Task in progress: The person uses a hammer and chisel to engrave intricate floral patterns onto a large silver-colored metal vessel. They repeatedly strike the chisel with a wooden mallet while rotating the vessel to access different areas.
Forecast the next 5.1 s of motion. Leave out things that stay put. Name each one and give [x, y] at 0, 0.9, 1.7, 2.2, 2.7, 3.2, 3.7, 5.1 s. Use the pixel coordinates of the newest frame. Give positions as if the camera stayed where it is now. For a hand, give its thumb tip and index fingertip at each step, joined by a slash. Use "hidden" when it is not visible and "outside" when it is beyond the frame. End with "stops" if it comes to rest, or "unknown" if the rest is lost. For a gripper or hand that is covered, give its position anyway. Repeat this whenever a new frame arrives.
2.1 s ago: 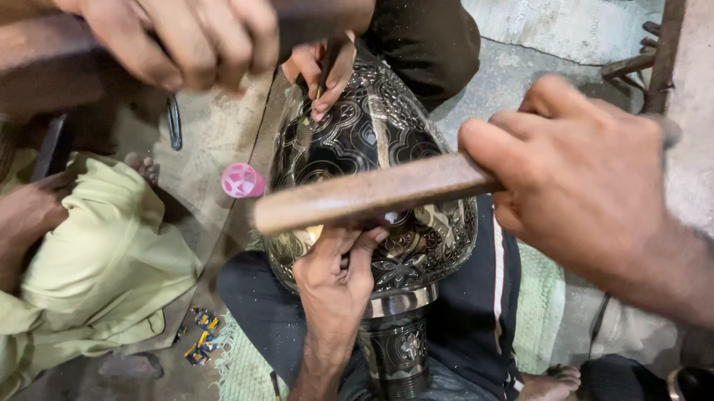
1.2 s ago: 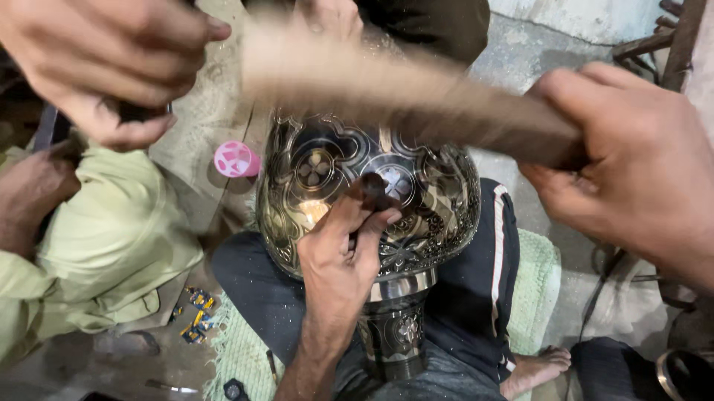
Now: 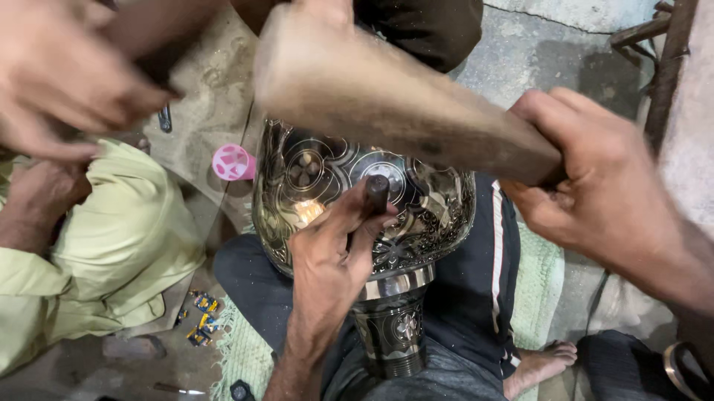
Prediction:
wooden mallet stick: [424, 111] [415, 136] [457, 93] [450, 130] [431, 158] [436, 149] [449, 127] [512, 206]
dark-handled engraving chisel: [376, 197] [379, 198] [378, 195] [391, 194] [382, 200] [388, 195] [395, 198] [454, 183]
left hand: [378, 216]/[373, 185] [368, 225]/[377, 188] [386, 216]/[381, 188] [382, 218]/[385, 182] [382, 212]/[385, 195] [385, 217]/[390, 211] [382, 221]/[391, 186] [437, 207]/[474, 163]
right hand: [501, 170]/[509, 144] [509, 161]/[501, 134] [532, 157]/[526, 138] [518, 175]/[534, 154] [531, 160]/[525, 159] [537, 172]/[525, 164] [519, 173]/[509, 150] [506, 256]/[521, 224]

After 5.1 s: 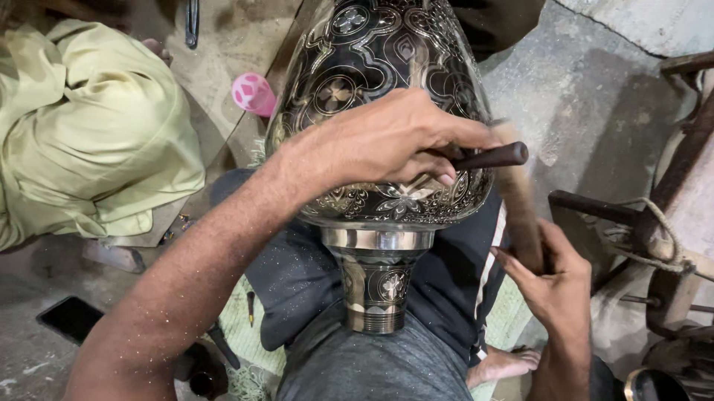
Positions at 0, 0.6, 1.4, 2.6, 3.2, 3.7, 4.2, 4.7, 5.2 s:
large engraved metal vessel: [379, 123] [379, 123] [379, 123] [379, 159] [393, 157] [382, 150] [353, 129] [404, 82] [412, 119]
wooden mallet stick: [519, 206] [547, 199] [495, 325] hidden hidden hidden [510, 314] stops
dark-handled engraving chisel: [480, 159] [482, 172] [240, 261] hidden hidden hidden hidden [304, 219] hidden
left hand: [455, 181]/[506, 142] [453, 180]/[502, 156] [256, 262]/[250, 245] [333, 251]/[387, 243] [340, 259]/[369, 255] [339, 250]/[385, 261] [329, 245]/[376, 240] [296, 202]/[310, 203] [264, 154]/[295, 141]
right hand: [501, 253]/[523, 226] [518, 246]/[551, 221] [482, 343]/[513, 319] [431, 301]/[419, 318] [424, 304]/[414, 311] [430, 309]/[419, 320] [418, 307]/[419, 288] [478, 251]/[472, 249] [519, 85]/[481, 85]

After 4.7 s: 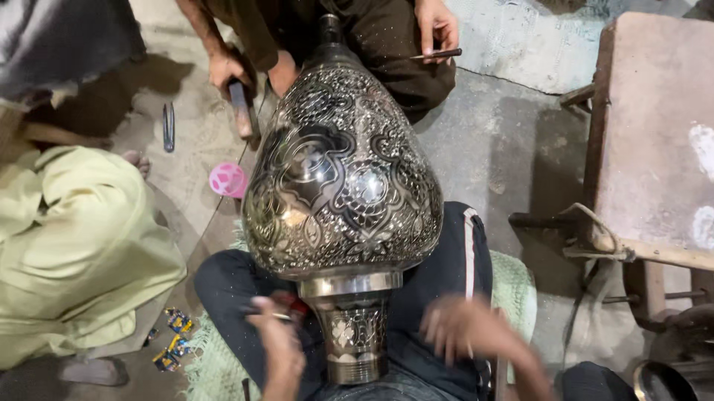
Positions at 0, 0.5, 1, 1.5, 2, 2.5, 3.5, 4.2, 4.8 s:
large engraved metal vessel: [343, 184] [352, 214] [348, 212] [343, 225] [343, 225] [343, 225] [343, 225] [343, 225] [338, 230]
wooden mallet stick: [499, 376] [499, 376] [499, 376] [499, 376] [499, 376] [486, 390] outside hidden hidden
dark-handled engraving chisel: [268, 313] hidden hidden hidden hidden hidden hidden [177, 279] [198, 273]
left hand: [258, 298]/[274, 296] [225, 257]/[255, 240] [277, 251]/[296, 242] [216, 275]/[230, 270] [200, 312]/[167, 309] [204, 292]/[165, 284] [178, 357]/[175, 351] [173, 281]/[194, 266] [166, 275]/[202, 264]
right hand: [429, 321]/[424, 320] [430, 178]/[404, 180] [427, 157]/[395, 170] [468, 216]/[467, 205] [477, 326]/[491, 305] [472, 383]/[468, 380] [505, 387]/[492, 384] [457, 269]/[476, 246] [425, 229]/[398, 225]

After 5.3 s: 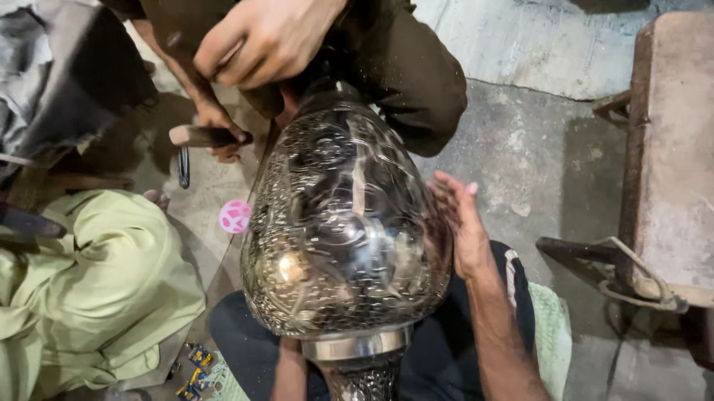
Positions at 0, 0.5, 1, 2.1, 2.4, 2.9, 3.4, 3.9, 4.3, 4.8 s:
wooden mallet stick: hidden hidden hidden hidden [546, 372] [579, 394] [508, 304] [516, 266] [484, 222] [246, 197]
dark-handled engraving chisel: hidden hidden hidden hidden [210, 369] [232, 320] [230, 277] [255, 268] [247, 277] [254, 266]
left hand: [275, 272]/[302, 266] [231, 293]/[262, 273] [230, 291]/[252, 271] outside [213, 377]/[208, 347] [259, 341]/[234, 297] [253, 293]/[226, 259] [271, 279]/[256, 252] [265, 281]/[237, 255] [272, 276]/[251, 256]
right hand: [480, 188]/[441, 178] [491, 190]/[453, 178] [479, 193]/[429, 193] [535, 332]/[546, 309] [537, 374]/[549, 354] [504, 380]/[513, 367] [506, 364]/[512, 347] [582, 332]/[578, 298] [570, 240]/[566, 224] [388, 208]/[373, 188]

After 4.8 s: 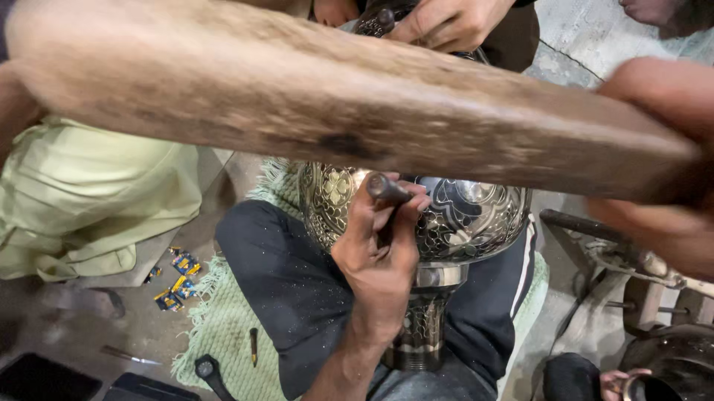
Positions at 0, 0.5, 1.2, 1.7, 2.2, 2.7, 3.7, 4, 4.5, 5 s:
wooden mallet stick: [390, 111] [406, 188] [463, 181] [425, 181] [431, 184] [389, 205] [399, 199] [392, 173] [365, 169] [351, 230]
left hand: [410, 208]/[393, 181] [405, 211]/[402, 207] [407, 218]/[405, 207] [403, 213]/[400, 202] [400, 221]/[393, 209] [401, 226]/[397, 224] [402, 225]/[397, 224] [406, 218]/[402, 212] [405, 221]/[406, 220] [407, 229]/[399, 242]
right hand: [582, 160]/[581, 135] [550, 168]/[544, 144] [565, 166]/[557, 143] [531, 150]/[530, 134] [553, 180]/[538, 151] [545, 195]/[533, 156] [565, 191]/[540, 156] [552, 196]/[536, 159] [536, 196]/[533, 163] [527, 197]/[530, 166]

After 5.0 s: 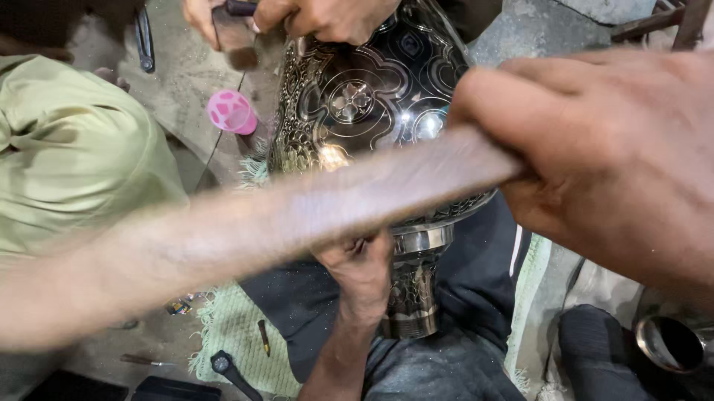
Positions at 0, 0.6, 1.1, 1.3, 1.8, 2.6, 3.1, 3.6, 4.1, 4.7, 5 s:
wooden mallet stick: [301, 223] [391, 179] [341, 150] [410, 145] [313, 142] [388, 191] [400, 186] [416, 174] [346, 147] [422, 190] [408, 179]
left hand: [379, 209]/[373, 223] [373, 205]/[374, 207] [380, 195]/[383, 189] [379, 187]/[378, 180] [382, 197]/[379, 197] [381, 203]/[376, 203] [379, 199]/[380, 201] [387, 191]/[384, 179] [388, 191]/[388, 183] [381, 196]/[384, 194] [385, 191]/[392, 189]
right hand: [480, 160]/[475, 125] [513, 147]/[505, 124] [535, 128]/[511, 93] [550, 127]/[531, 99] [478, 194]/[479, 152] [504, 125]/[522, 129] [511, 139]/[534, 141] [538, 146]/[546, 133] [528, 180]/[531, 148] [546, 167]/[553, 163] [539, 157]/[552, 162]

